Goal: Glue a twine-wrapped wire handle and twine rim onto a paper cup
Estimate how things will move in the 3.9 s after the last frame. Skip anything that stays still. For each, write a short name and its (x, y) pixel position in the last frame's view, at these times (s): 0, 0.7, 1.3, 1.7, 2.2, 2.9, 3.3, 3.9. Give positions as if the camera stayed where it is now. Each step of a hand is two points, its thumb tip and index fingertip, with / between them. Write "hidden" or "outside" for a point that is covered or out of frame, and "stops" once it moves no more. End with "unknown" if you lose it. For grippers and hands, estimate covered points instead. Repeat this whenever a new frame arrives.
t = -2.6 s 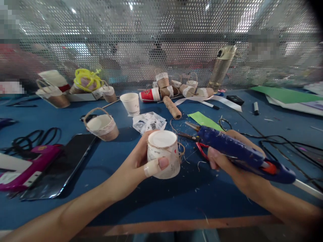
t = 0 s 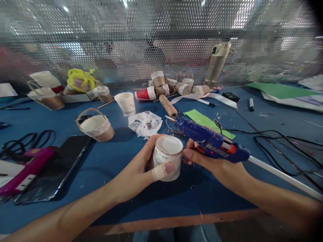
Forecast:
white printed paper cup: (167, 157) (168, 159) (160, 155) (157, 155) (156, 152) stops
blue hot glue gun: (210, 141) (209, 141) (219, 145) (233, 160) (231, 167) (231, 175) (229, 173) (228, 173)
jute twine strand: (183, 152) (183, 152) (182, 147) (176, 150) (173, 149) stops
left hand: (176, 165)/(173, 143) (177, 170)/(174, 142) (168, 160)/(168, 141) (164, 164)/(166, 140) (166, 160)/(163, 138) (168, 158)/(161, 136) stops
right hand: (182, 153)/(193, 154) (182, 153)/(192, 153) (187, 155)/(194, 149) (201, 159)/(213, 162) (204, 163)/(219, 167) (205, 158)/(218, 167) stops

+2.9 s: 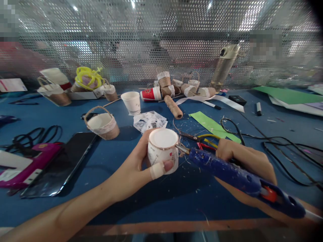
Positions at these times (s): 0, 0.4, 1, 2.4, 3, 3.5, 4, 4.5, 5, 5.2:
white printed paper cup: (163, 151) (162, 151) (163, 152) (163, 153) (163, 154) (163, 153) (163, 153) (162, 150) (165, 155) (167, 156)
blue hot glue gun: (241, 181) (239, 179) (238, 179) (236, 175) (236, 173) (239, 181) (235, 172) (235, 182) (220, 166) (212, 169)
jute twine strand: (181, 151) (180, 152) (181, 153) (181, 154) (181, 153) (180, 154) (181, 153) (180, 148) (180, 157) (182, 160)
left hand: (176, 160)/(168, 137) (176, 160)/(167, 136) (176, 159)/(167, 136) (174, 163)/(169, 139) (175, 164)/(170, 139) (176, 162)/(170, 139) (176, 160)/(170, 139) (173, 158)/(166, 136) (183, 167)/(172, 142) (183, 166)/(173, 143)
right hand: (213, 162)/(228, 172) (214, 160)/(229, 170) (215, 161)/(229, 172) (215, 162)/(228, 172) (216, 163)/(227, 171) (216, 163)/(228, 174) (216, 164)/(227, 171) (212, 165)/(225, 174) (188, 179)/(196, 165) (186, 174)/(196, 162)

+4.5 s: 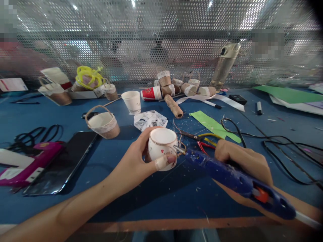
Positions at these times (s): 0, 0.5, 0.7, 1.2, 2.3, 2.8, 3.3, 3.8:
white printed paper cup: (163, 149) (166, 154) (168, 155) (168, 155) (169, 158) (170, 160) (172, 162) (174, 164)
blue hot glue gun: (235, 180) (221, 164) (213, 167) (228, 154) (230, 146) (223, 147) (220, 147) (218, 149)
jute twine strand: (181, 147) (181, 156) (183, 158) (187, 149) stops
left hand: (174, 157)/(167, 135) (184, 166)/(173, 141) (184, 165)/(174, 142) (183, 160)/(173, 136) (184, 160)/(175, 142) (184, 162)/(177, 143) (186, 166)/(179, 145) (187, 167)/(181, 146)
right hand: (212, 164)/(225, 172) (188, 177)/(196, 163) (186, 172)/(197, 160) (196, 159)/(203, 151) (194, 150)/(202, 149) (193, 154)/(201, 149) stops

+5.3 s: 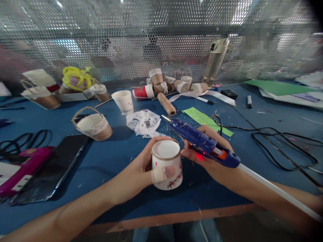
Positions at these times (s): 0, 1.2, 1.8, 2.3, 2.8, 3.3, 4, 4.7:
white printed paper cup: (167, 164) (141, 162) (147, 149) (150, 152) (151, 150) stops
blue hot glue gun: (203, 143) (253, 139) (215, 143) (215, 154) (215, 159) (216, 158) (215, 160) (216, 161)
jute twine strand: (181, 151) (174, 144) (172, 145) (171, 150) (170, 154) (171, 155) stops
spool of jute twine: (166, 104) (167, 101) (176, 102) stops
left hand: (173, 168)/(173, 144) (135, 174)/(153, 135) (147, 151)/(157, 131) (147, 152)/(159, 133) (152, 151)/(157, 132) (154, 148)/(158, 130) (158, 146)/(155, 131) (158, 149)/(161, 135)
right hand: (182, 155)/(191, 146) (191, 171)/(200, 160) (193, 148)/(201, 150) (197, 158)/(209, 156) (199, 156)/(209, 156) (199, 151)/(209, 154) (199, 154)/(212, 157) (199, 153)/(211, 157)

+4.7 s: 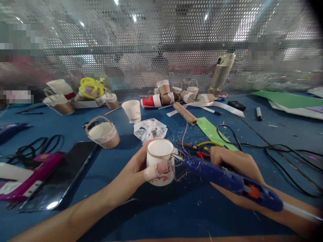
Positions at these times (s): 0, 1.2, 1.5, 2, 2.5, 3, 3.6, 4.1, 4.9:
blue hot glue gun: (228, 180) (231, 181) (230, 176) (231, 177) (230, 170) (232, 171) (234, 158) (217, 163) (225, 154)
jute twine strand: (180, 172) (178, 175) (179, 175) (179, 176) (180, 175) (181, 173) (184, 170) (181, 175) (186, 163)
left hand: (167, 163)/(169, 147) (161, 161)/(168, 146) (159, 161)/(168, 146) (159, 162)/(169, 147) (160, 159)/(170, 145) (156, 158)/(170, 149) (163, 157)/(169, 146) (177, 161)/(165, 141) (177, 169)/(169, 149)
right hand: (208, 169)/(222, 175) (211, 168)/(223, 177) (212, 166)/(223, 176) (211, 168)/(225, 175) (210, 170)/(224, 173) (211, 170)/(226, 174) (208, 158)/(214, 162) (190, 196)/(185, 159) (192, 165)/(199, 165)

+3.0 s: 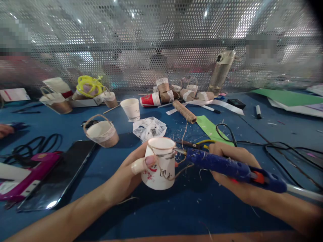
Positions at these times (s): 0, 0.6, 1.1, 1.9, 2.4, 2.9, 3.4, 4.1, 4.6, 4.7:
white printed paper cup: (159, 163) (161, 160) (163, 155) (165, 164) (168, 171) (171, 173) (172, 175) (173, 177) (170, 174) (170, 174)
blue hot glue gun: (232, 169) (234, 156) (217, 160) (225, 152) (218, 149) (217, 149) (216, 150) (215, 150) (212, 148) (212, 148)
jute twine strand: (180, 171) (184, 168) (181, 173) (186, 161) (187, 157) (188, 158) (188, 160) (189, 160) (188, 158) (188, 158)
left hand: (155, 156)/(170, 148) (162, 155)/(168, 144) (177, 159)/(164, 140) (177, 167)/(169, 147) (178, 170)/(169, 152) (179, 171)/(170, 153) (180, 174)/(172, 156) (181, 175)/(175, 154) (177, 169)/(174, 148) (177, 168)/(174, 148)
right hand: (210, 168)/(225, 171) (208, 156)/(213, 160) (189, 194)/(185, 158) (192, 163)/(199, 163) (191, 159)/(197, 165) (189, 158)/(196, 165) (189, 160)/(199, 165) (188, 163)/(202, 163) (189, 158)/(195, 162) (188, 158)/(196, 162)

